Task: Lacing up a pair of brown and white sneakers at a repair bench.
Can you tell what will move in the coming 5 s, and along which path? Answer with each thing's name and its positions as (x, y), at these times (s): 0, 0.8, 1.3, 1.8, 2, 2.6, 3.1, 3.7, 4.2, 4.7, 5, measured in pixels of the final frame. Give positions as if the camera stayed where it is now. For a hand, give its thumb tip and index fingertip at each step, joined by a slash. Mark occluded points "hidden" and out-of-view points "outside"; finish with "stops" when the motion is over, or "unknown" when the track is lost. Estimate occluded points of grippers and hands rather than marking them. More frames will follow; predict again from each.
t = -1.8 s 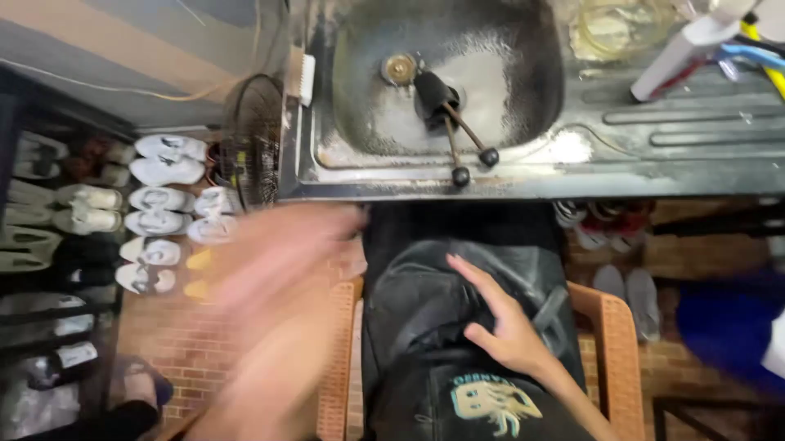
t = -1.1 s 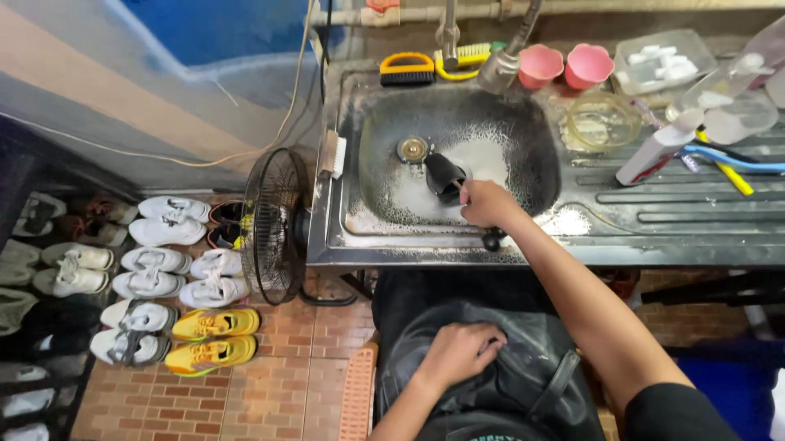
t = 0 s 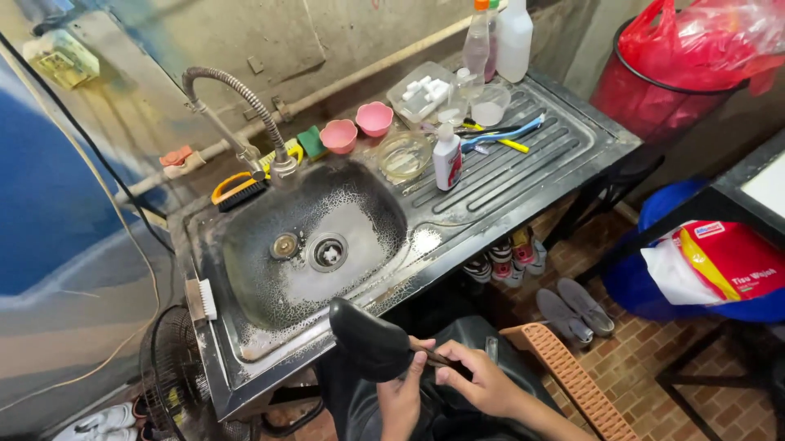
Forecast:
pair of black shoe trees: (390, 348) (397, 324) (386, 330) (390, 326) (392, 326) (575, 141) (566, 107) (557, 103) (564, 126) stops
left hand: (422, 351)/(430, 345) (421, 336)/(426, 327) (423, 330)/(434, 327) (420, 332)/(435, 329) (421, 332)/(435, 330) (413, 352)/(419, 338) (405, 361)/(411, 349) (415, 363)/(421, 351) (408, 369)/(402, 325) (490, 434)/(423, 323) (494, 419)/(436, 323)
right hand: (439, 370)/(434, 365) (458, 348)/(447, 348) (451, 363)/(439, 344) (454, 367)/(438, 351) (455, 368)/(437, 347) (586, 222)/(580, 212) (579, 154)/(586, 153) (553, 156)/(564, 146) (442, 362)/(436, 295) (490, 409)/(470, 311) (499, 402)/(483, 304)

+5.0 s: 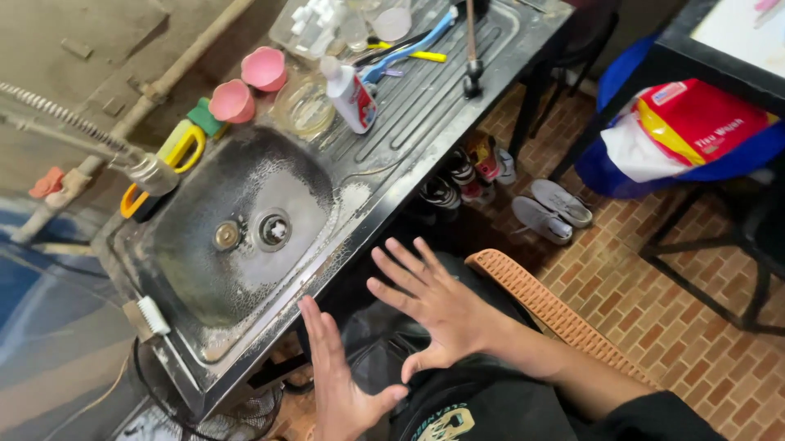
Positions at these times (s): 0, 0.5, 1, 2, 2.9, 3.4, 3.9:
brown and white sneaker: hidden hidden hidden hidden hidden (471, 226) (244, 320)
brown and white sneaker: hidden hidden hidden hidden hidden (507, 169) (291, 279)
left hand: (405, 394)/(323, 314) (378, 376)/(284, 307) (386, 330)/(375, 303) (352, 341)/(352, 325) (364, 366)/(368, 343) outside/(381, 405) (317, 368)/(300, 348)
right hand: (406, 377)/(372, 279) (396, 370)/(361, 261) (454, 240)/(450, 229) (446, 136)/(441, 144) unknown

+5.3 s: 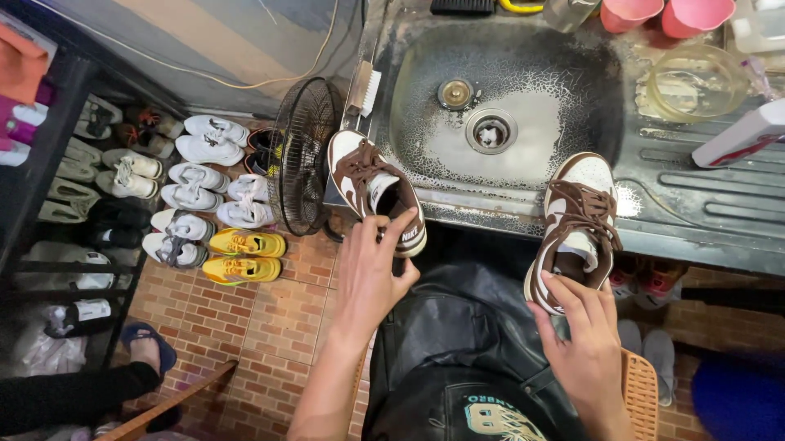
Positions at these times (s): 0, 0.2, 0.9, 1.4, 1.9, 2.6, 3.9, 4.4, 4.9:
brown and white sneaker: (577, 233) (576, 232) (550, 221) (510, 236) (562, 236) (580, 218) stops
folded white paper slip: hidden hidden hidden hidden hidden (598, 241) (572, 331) (580, 318) (557, 317)
left hand: (403, 263)/(412, 211) (410, 254)/(411, 206) (496, 271)/(513, 241) (501, 258)/(517, 231) (552, 283)/(532, 232) (595, 302)/(562, 240) (563, 352)/(534, 338) (544, 342)/(526, 329) (590, 401)/(559, 340)
right hand: (534, 304)/(545, 278) (535, 304)/(546, 278) (518, 325)/(540, 312) (552, 295)/(558, 283) (599, 254)/(597, 258) (623, 255)/(619, 253) (599, 345)/(605, 318) (644, 341)/(677, 345) (561, 353)/(583, 341)

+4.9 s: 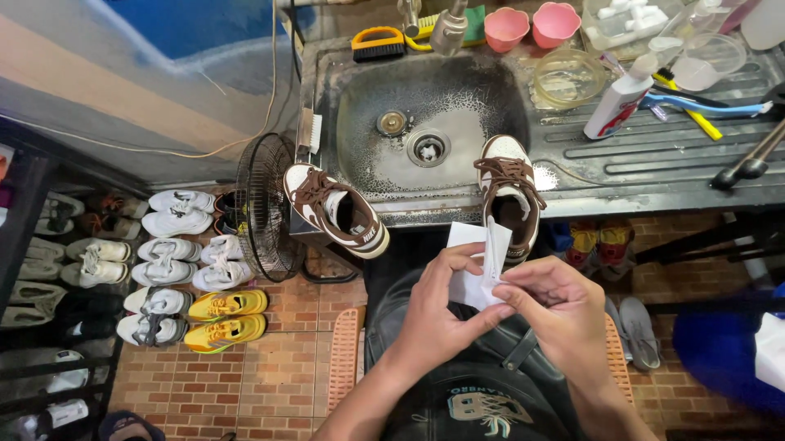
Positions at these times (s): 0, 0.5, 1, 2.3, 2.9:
folded white paper slip: (478, 261) (477, 249) (487, 256) (595, 281) (675, 333)
left hand: (509, 313)/(479, 274) (507, 297)/(486, 269) (519, 308)/(495, 278) (596, 325)/(600, 297) (627, 304)/(670, 289)
right hand: (493, 292)/(507, 278) (506, 283)/(514, 273) (515, 297)/(523, 285) (598, 311)/(610, 292) (669, 362)/(669, 335)

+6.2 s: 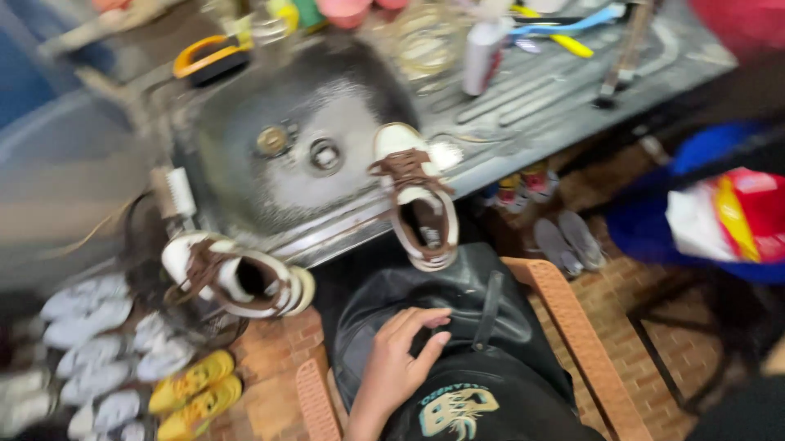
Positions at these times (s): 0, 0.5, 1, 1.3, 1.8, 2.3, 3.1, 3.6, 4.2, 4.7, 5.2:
brown and white sneaker: (415, 196) (415, 196) (411, 197) (398, 241) (382, 249) (385, 247) (413, 251) (409, 251) (420, 295) stops
left hand: (445, 330)/(447, 314) (313, 314)/(284, 311) (353, 312)/(346, 292) (392, 314)/(337, 265) (384, 308)/(334, 265) (375, 295)/(349, 257) (404, 288)/(409, 276) (393, 288)/(399, 280) (415, 314)/(405, 322) stops

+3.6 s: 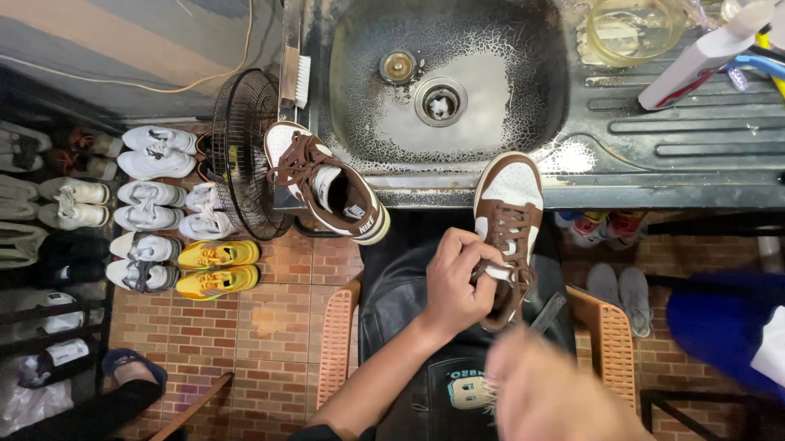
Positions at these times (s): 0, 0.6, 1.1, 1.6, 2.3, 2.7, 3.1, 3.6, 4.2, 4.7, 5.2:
brown and white sneaker: (505, 238) (496, 284) (495, 283) (494, 281) (495, 282) (502, 282) (498, 279) (501, 275) (500, 278) (504, 263) (499, 204)
left hand: (486, 267)/(497, 262) (495, 302)/(485, 305) (500, 311)/(481, 304) (498, 307)/(483, 303) (503, 314)/(482, 305) (505, 313)/(486, 306) (501, 309)/(486, 300) (496, 304)/(490, 301) (494, 302)/(492, 297) (515, 272)/(505, 268) (514, 212)/(511, 205)
right hand: (560, 419)/(526, 422) (516, 302)/(515, 302) (528, 291)/(538, 275) (515, 298)/(517, 297) (511, 301)/(513, 299) (511, 300)/(507, 295) (507, 308)/(506, 315) (490, 430)/(479, 430) (525, 320)/(521, 323) (521, 270)/(523, 270) (524, 203)/(525, 205)

